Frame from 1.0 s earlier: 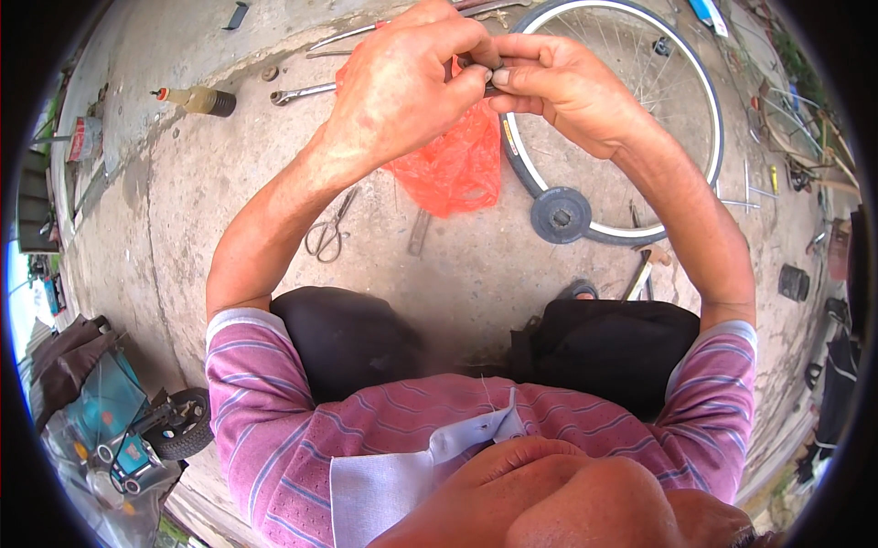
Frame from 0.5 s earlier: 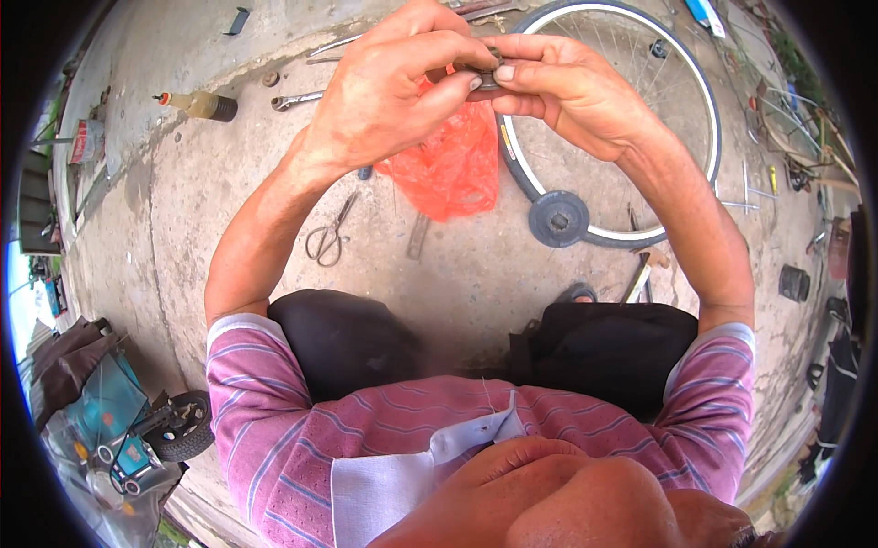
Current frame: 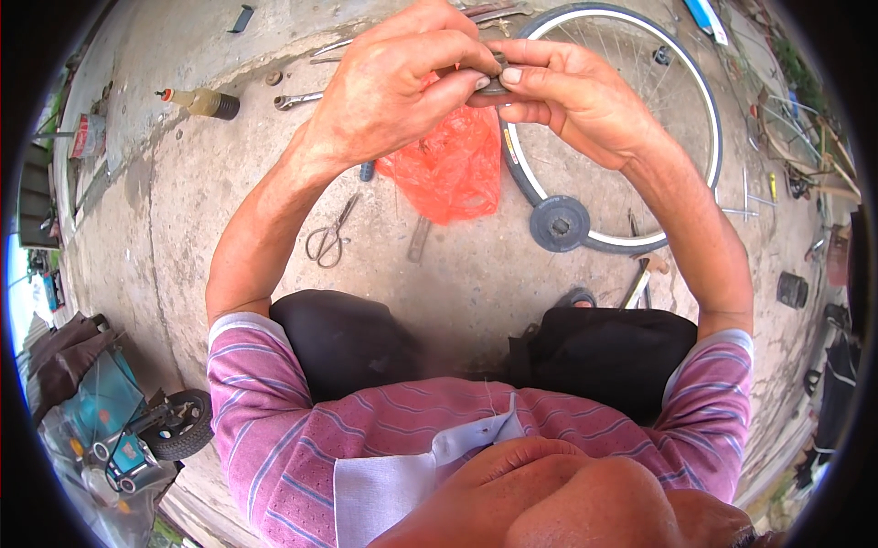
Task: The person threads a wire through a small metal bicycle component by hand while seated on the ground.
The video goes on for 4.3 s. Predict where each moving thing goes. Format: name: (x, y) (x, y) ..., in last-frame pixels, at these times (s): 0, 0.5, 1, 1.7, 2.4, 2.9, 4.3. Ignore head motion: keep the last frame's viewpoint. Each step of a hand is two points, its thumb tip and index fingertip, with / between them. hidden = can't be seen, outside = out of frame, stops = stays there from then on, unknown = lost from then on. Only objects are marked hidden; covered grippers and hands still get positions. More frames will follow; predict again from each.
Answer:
small cylindrical metal freehub part: (491, 77) (490, 73) (498, 69) (513, 61) (517, 54) stops
left hand: (473, 74)/(493, 59) (462, 65)/(479, 54) (462, 67)/(476, 54) (477, 67)/(477, 50) (479, 68)/(483, 42) (480, 68)/(484, 29) (491, 87)/(504, 25)
right hand: (509, 72)/(469, 53) (512, 66)/(473, 50) (517, 81)/(487, 42) (520, 84)/(509, 35) (521, 83)/(519, 28) (520, 84)/(522, 22) (548, 61)/(523, 25)

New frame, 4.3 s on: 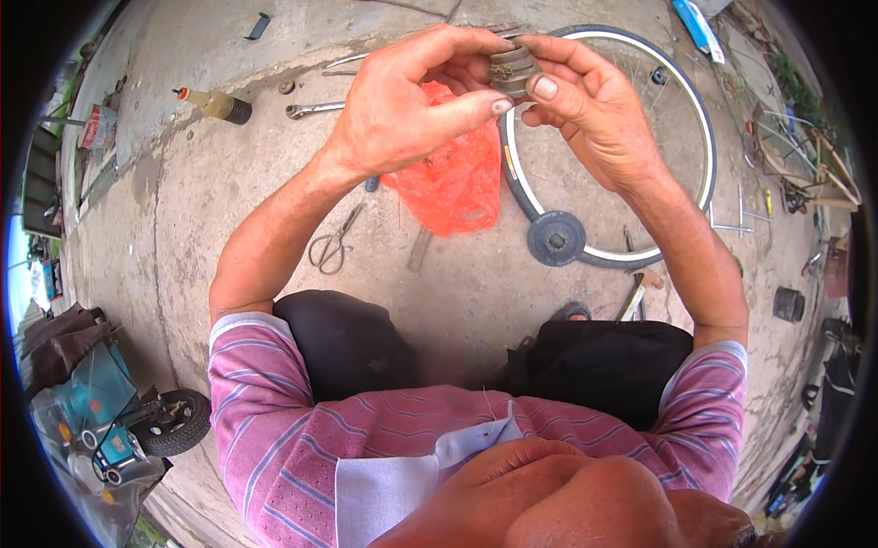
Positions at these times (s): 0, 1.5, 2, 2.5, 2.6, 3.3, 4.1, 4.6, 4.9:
small cylindrical metal freehub part: (513, 71) (513, 75) (515, 75) (515, 79) (516, 76) (518, 73) (473, 84) (523, 97) (528, 91)
left hand: (487, 100)/(500, 45) (478, 97)/(514, 45) (483, 87)/(509, 40) (481, 92)/(515, 55) (480, 93)/(515, 51) (493, 90)/(504, 40) (448, 106)/(462, 46) (480, 109)/(493, 51) (465, 89)/(467, 20)
right hand: (536, 77)/(517, 45) (518, 112)/(531, 45) (521, 113)/(528, 49) (518, 117)/(526, 57) (523, 108)/(526, 54) (550, 74)/(509, 78) (508, 101)/(484, 99) (563, 75)/(516, 64) (559, 56)/(518, 64)

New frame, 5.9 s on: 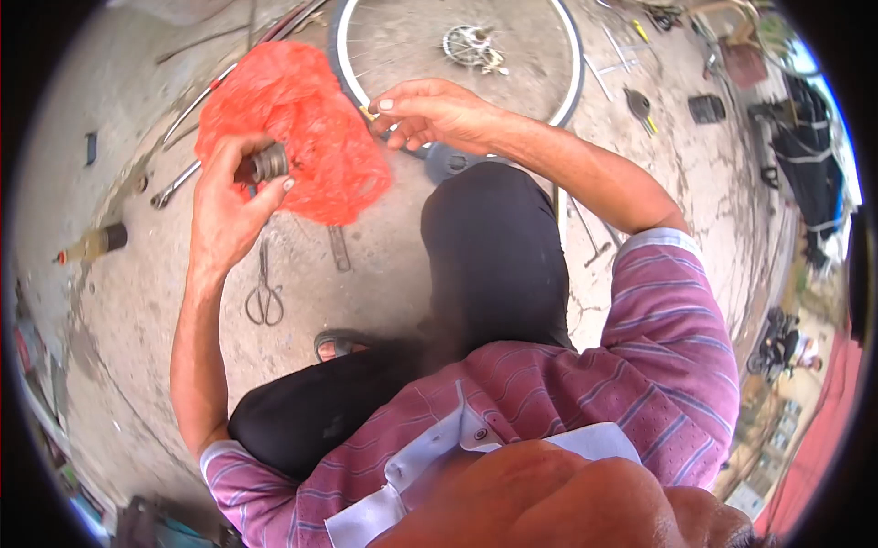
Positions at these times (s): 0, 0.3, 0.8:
small cylindrical metal freehub part: (269, 163) (322, 202) (342, 135)
left hand: (279, 181)/(269, 144) (329, 218)/(326, 193) (347, 153)/(347, 129)
right hand: (384, 105)/(374, 114) (536, 132)/(532, 132) (625, 118)/(637, 122)

